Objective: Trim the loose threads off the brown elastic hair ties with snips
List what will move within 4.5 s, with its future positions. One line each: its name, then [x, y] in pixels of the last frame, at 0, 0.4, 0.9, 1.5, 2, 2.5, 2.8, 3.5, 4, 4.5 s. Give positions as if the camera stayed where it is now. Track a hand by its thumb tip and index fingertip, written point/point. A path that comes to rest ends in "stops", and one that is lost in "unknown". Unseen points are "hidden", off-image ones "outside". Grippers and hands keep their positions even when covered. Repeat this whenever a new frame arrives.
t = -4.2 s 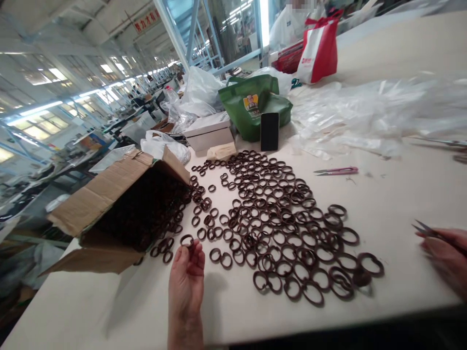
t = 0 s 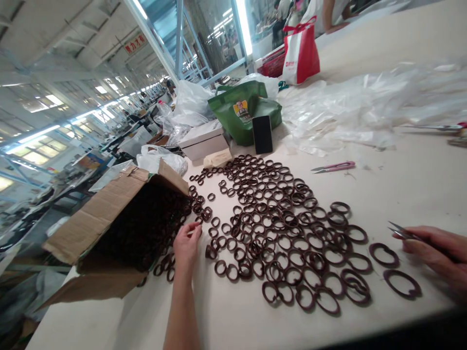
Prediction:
thread snips with metal blades: [406, 233] [406, 236] [403, 237] [409, 236] [415, 241] [411, 241] [403, 244] [331, 296] [343, 299] [336, 307]
brown elastic hair tie: hidden [198, 207] [213, 222] [201, 226] [209, 248] [203, 264] [245, 275] [311, 307] [298, 305] [298, 301]
left hand: [201, 226]/[200, 225] [199, 209]/[200, 208] [218, 224]/[218, 227] [201, 233]/[199, 235] [212, 260]/[203, 258] [208, 276]/[204, 273] [249, 290]/[242, 285] [323, 333]/[323, 326] [302, 319]/[295, 312] [303, 315]/[289, 303]
right hand: [404, 243]/[402, 234] [406, 247]/[401, 237] [404, 246]/[399, 237] [418, 244]/[399, 235] [422, 249]/[402, 238] [412, 248]/[398, 238] [408, 252]/[383, 255] [323, 316]/[329, 310] [347, 304]/[349, 316] [346, 325]/[344, 320]

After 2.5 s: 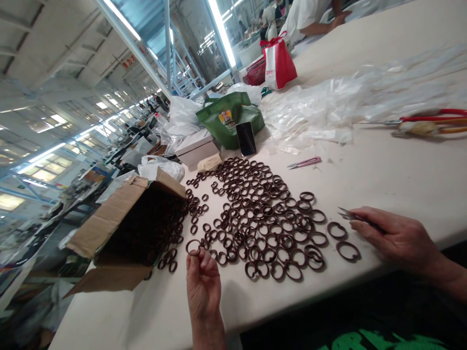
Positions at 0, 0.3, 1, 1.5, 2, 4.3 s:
thread snips with metal blades: [353, 217] [338, 218] [283, 259] [291, 261] [287, 267] hidden
brown elastic hair tie: [193, 248] [224, 252] [269, 268] [262, 270] [263, 267] hidden
left hand: [196, 256]/[195, 255] [226, 262]/[223, 260] [277, 286]/[276, 280] [263, 279]/[260, 276] [263, 274]/[258, 271] [196, 218]/[201, 208]
right hand: [352, 222]/[347, 216] [335, 222]/[329, 229] [273, 271]/[284, 271] [291, 261]/[298, 273] [290, 276]/[295, 277] unknown

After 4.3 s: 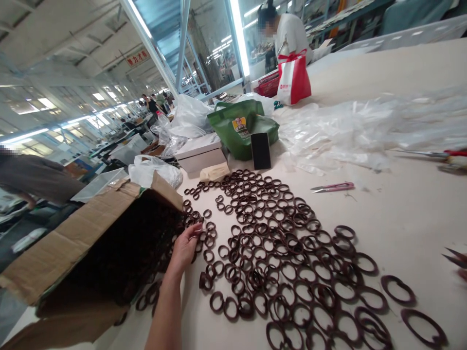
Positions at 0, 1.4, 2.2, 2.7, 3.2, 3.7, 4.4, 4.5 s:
thread snips with metal blades: hidden hidden [377, 306] [346, 306] [353, 312] [372, 319] [380, 322] [375, 319]
brown elastic hair tie: hidden [201, 234] [302, 294] [324, 309] [352, 341] [344, 344] [344, 325] [351, 328]
left hand: [194, 239]/[200, 225] [203, 234]/[205, 235] [302, 295]/[277, 251] [344, 325]/[325, 299] outside/[337, 337] outside/[329, 345] [340, 331]/[325, 316] [354, 338]/[331, 319]

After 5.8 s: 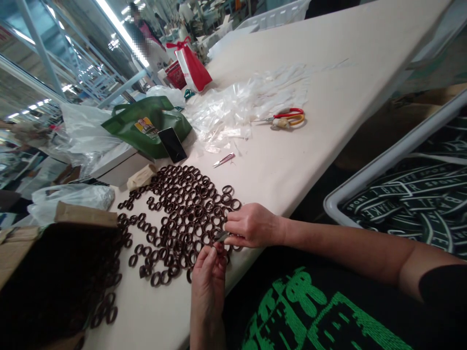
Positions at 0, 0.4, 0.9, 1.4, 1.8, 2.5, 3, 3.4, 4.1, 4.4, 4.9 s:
thread snips with metal blades: [224, 236] [224, 236] [227, 235] [224, 234] [224, 232] [212, 241] [212, 241] [216, 237] [218, 241] stops
brown elastic hair tie: [218, 248] [218, 247] [220, 248] [217, 247] [210, 247] [206, 252] [208, 253] [204, 255] [212, 254] stops
left hand: [215, 248]/[214, 252] [216, 250]/[215, 254] [217, 250]/[217, 255] [214, 251]/[213, 251] [206, 255]/[204, 250] [205, 258]/[204, 249] [210, 258]/[207, 251] [205, 261]/[202, 257] [210, 257]/[207, 253] stops
right hand: [224, 242]/[235, 231] [225, 242]/[236, 232] [224, 242]/[237, 236] [223, 236]/[233, 237] [221, 238]/[230, 236] [211, 246]/[220, 246] [210, 245]/[220, 245] [214, 243]/[222, 242] [216, 249]/[227, 246] [217, 251]/[226, 248] [218, 248]/[228, 246]

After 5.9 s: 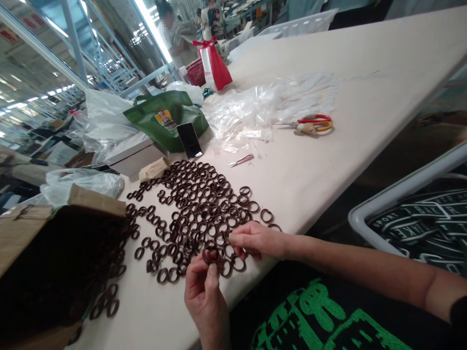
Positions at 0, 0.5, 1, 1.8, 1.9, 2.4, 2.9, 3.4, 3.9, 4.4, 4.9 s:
thread snips with metal blades: [231, 237] [227, 247] [230, 248] stops
brown elastic hair tie: [210, 255] [216, 258] [214, 261] [216, 262] stops
left hand: [211, 261]/[208, 266] [215, 265]/[214, 271] [213, 267]/[211, 275] [216, 268]/[215, 275] [216, 268]/[215, 275] [215, 269]/[214, 274] [216, 271]/[215, 276] [217, 270]/[217, 275] stops
right hand: [226, 242]/[240, 255] [225, 251]/[235, 259] [231, 253]/[241, 258] [227, 259]/[238, 260] [227, 259]/[237, 260] [228, 254]/[236, 259] [227, 261]/[238, 265] [226, 260]/[236, 263] [226, 259]/[236, 260] stops

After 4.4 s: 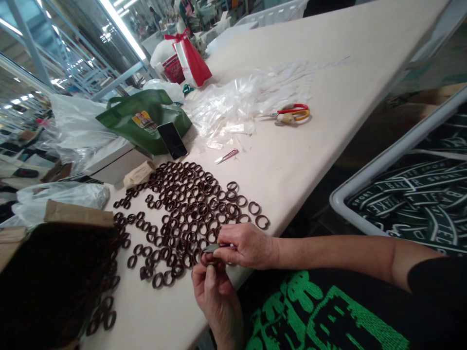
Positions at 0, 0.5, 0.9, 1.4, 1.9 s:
thread snips with metal blades: [217, 248] [218, 247] [217, 249] [217, 246] [250, 189]
brown elastic hair tie: [209, 258] [209, 259] [208, 261] [210, 262] [197, 246]
left hand: [208, 265]/[210, 269] [208, 267]/[209, 270] [207, 269]/[208, 271] [208, 269]/[209, 272] [197, 253]/[200, 260]
right hand: [214, 255]/[229, 254] [215, 255]/[227, 252] [217, 256]/[227, 259] [217, 246]/[231, 251] [247, 193]/[256, 201]

